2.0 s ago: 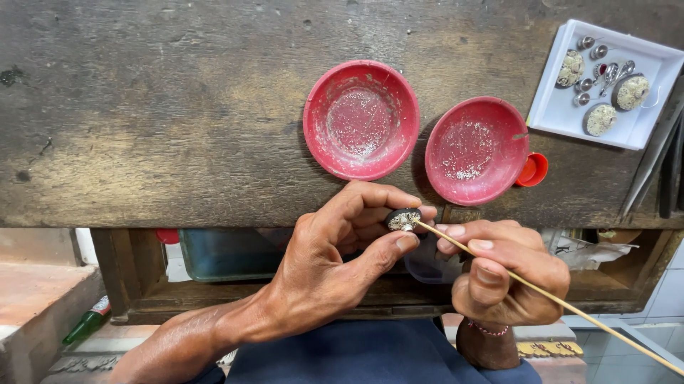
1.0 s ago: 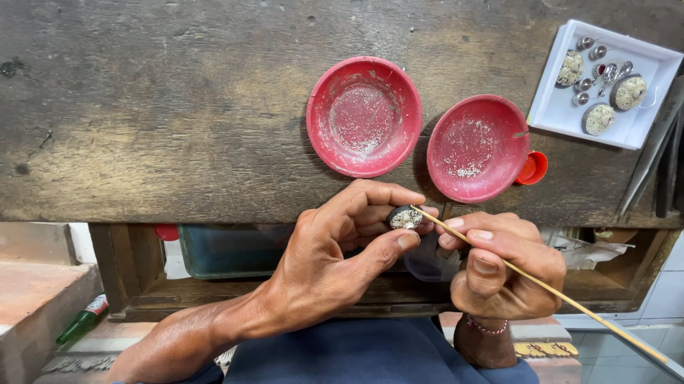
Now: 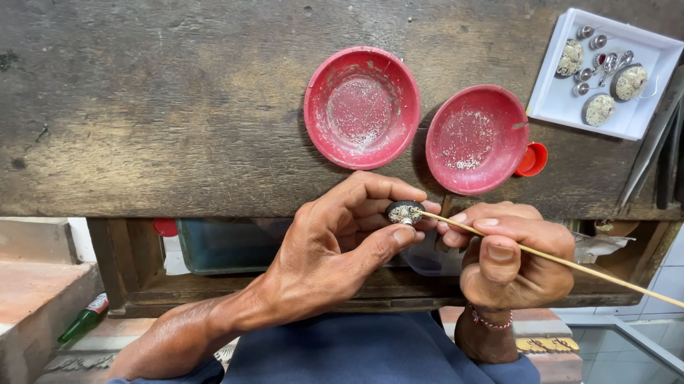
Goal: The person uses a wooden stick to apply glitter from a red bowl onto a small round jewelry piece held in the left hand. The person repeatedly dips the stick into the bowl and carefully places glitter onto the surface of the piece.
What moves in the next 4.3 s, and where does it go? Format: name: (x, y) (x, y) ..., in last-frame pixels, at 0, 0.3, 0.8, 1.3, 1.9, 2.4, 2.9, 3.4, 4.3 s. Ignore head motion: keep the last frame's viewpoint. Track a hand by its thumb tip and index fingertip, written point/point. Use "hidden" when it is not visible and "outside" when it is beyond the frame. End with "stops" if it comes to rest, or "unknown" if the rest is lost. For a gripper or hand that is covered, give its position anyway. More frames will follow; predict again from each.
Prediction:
long thin wooden stick: (553, 258) (551, 257) (549, 253) (550, 245) (550, 244) (548, 244) (570, 260) (596, 228) (582, 224)
right hand: (502, 236)/(486, 225) (506, 238)/(489, 226) (505, 237)/(488, 224) (511, 230)/(490, 222) (515, 230)/(498, 224) (513, 231)/(496, 225) (524, 236)/(527, 223) (547, 194)/(556, 191) (529, 194)/(535, 190)

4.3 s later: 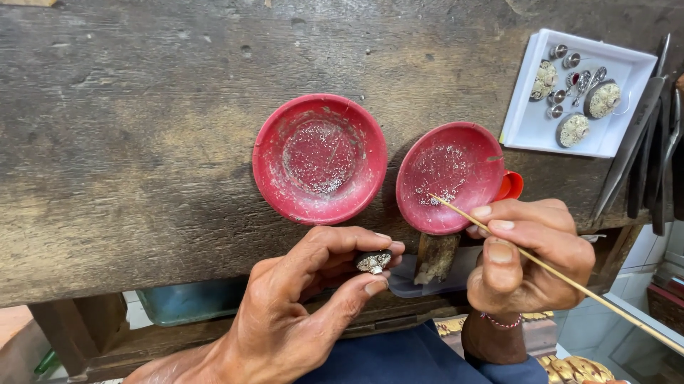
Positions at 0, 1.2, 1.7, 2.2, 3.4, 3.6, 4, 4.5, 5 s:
long thin wooden stick: (558, 273) (527, 319) (525, 320) (521, 317) (629, 300) (627, 282) (627, 279) (626, 279) (631, 275)
left hand: (379, 284)/(383, 243) (374, 295)/(379, 258) (374, 295)/(379, 258) (375, 296)/(380, 259) (381, 294)/(385, 253) (381, 291)/(383, 251) (379, 289)/(380, 247) stops
right hand: (503, 240)/(509, 230) (482, 298)/(477, 280) (476, 295)/(474, 279) (473, 294)/(475, 278) (594, 263)/(586, 249) (585, 234)/(576, 226) (581, 231)/(573, 221) (573, 229)/(566, 222) (583, 236)/(569, 223)

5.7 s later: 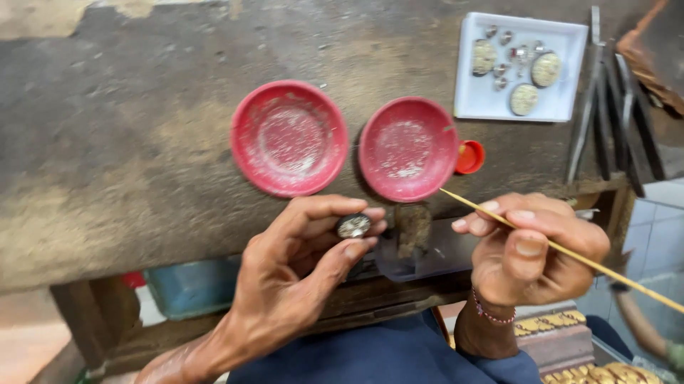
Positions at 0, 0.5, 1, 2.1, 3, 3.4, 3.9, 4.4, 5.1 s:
long thin wooden stick: (562, 250) (487, 297) (480, 296) (479, 288) (480, 275) (481, 274) (480, 272) (481, 269) (486, 267)
left hand: (362, 248)/(359, 207) (356, 249)/(348, 217) (355, 250)/(347, 219) (355, 250)/(349, 218) (354, 252)/(354, 216) stops
right hand: (531, 231)/(527, 218) (439, 271)/(443, 255) (430, 267)/(433, 253) (432, 260)/(435, 247) (441, 254)/(443, 237) (439, 252)/(440, 236) (440, 251)/(442, 236) (440, 249)/(437, 233) (444, 247)/(419, 247)

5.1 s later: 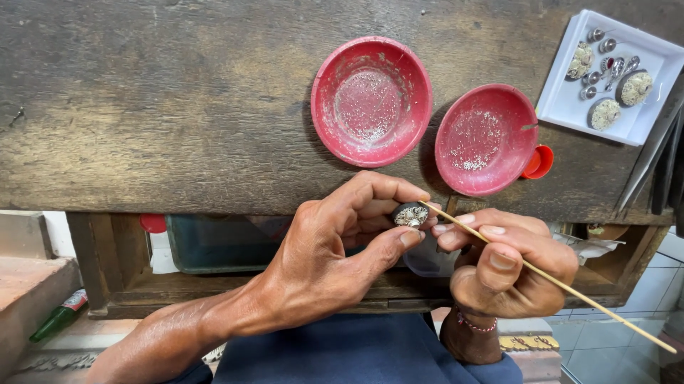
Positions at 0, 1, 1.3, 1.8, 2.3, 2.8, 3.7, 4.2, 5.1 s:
long thin wooden stick: (547, 276) (546, 276) (548, 275) (549, 273) (555, 276) (552, 275) (545, 282) (544, 284) (566, 289)
right hand: (511, 248)/(465, 245) (507, 255)/(500, 235) (510, 249)/(459, 240) (505, 245)/(483, 229) (511, 248)/(496, 234) (507, 247)/(489, 231) (501, 254)/(490, 238) (503, 255)/(493, 242) (542, 269)/(546, 250)

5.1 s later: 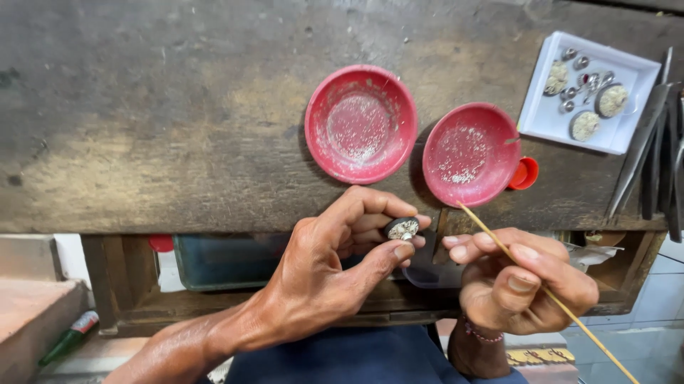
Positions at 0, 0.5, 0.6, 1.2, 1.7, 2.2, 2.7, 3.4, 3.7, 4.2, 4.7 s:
long thin wooden stick: (550, 293) (650, 258) (651, 259) (648, 257) (648, 258) (654, 248) (586, 264) (538, 293) stops
left hand: (408, 250)/(407, 217) (408, 249)/(410, 207) (404, 249)/(411, 204) (405, 246)/(413, 199) (406, 251)/(405, 205) (404, 249)/(404, 206) (418, 244)/(404, 203) (404, 243)/(397, 209) (406, 244)/(400, 210) (396, 244)/(405, 213) (399, 245)/(406, 217)
right hand: (526, 274)/(530, 257) (597, 216)/(596, 209) (593, 209)/(590, 207) (589, 202)/(583, 197) (588, 203)/(584, 199) (615, 215)/(603, 210) (563, 251)/(554, 238) (488, 266)/(488, 254) (491, 267)/(491, 255) (490, 265)/(493, 255) (483, 265)/(489, 253)

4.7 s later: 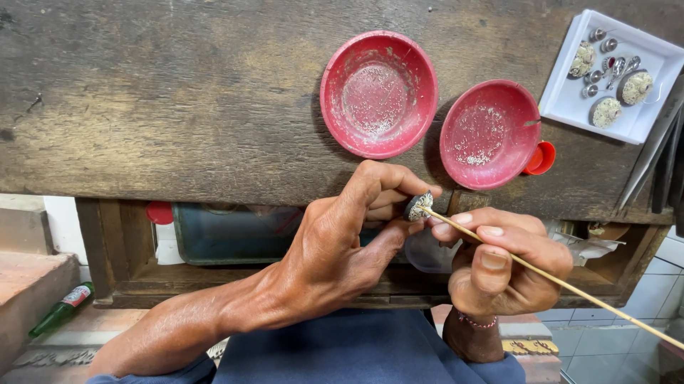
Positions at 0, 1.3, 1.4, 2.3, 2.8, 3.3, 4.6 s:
long thin wooden stick: (555, 278) (550, 260) (550, 259) (550, 261) (559, 271) (656, 254) (639, 251)
left hand: (408, 223)/(418, 193) (411, 224)/(424, 191) (406, 227)/(424, 191) (407, 221)/(418, 192) (415, 227)/(419, 186) (412, 228)/(419, 192) (424, 226)/(425, 190)
right hand: (495, 246)/(500, 235) (507, 237)/(498, 227) (507, 235)/(499, 229) (512, 238)/(505, 232) (515, 245)/(517, 232) (612, 204)/(610, 204) (611, 223)/(603, 223)

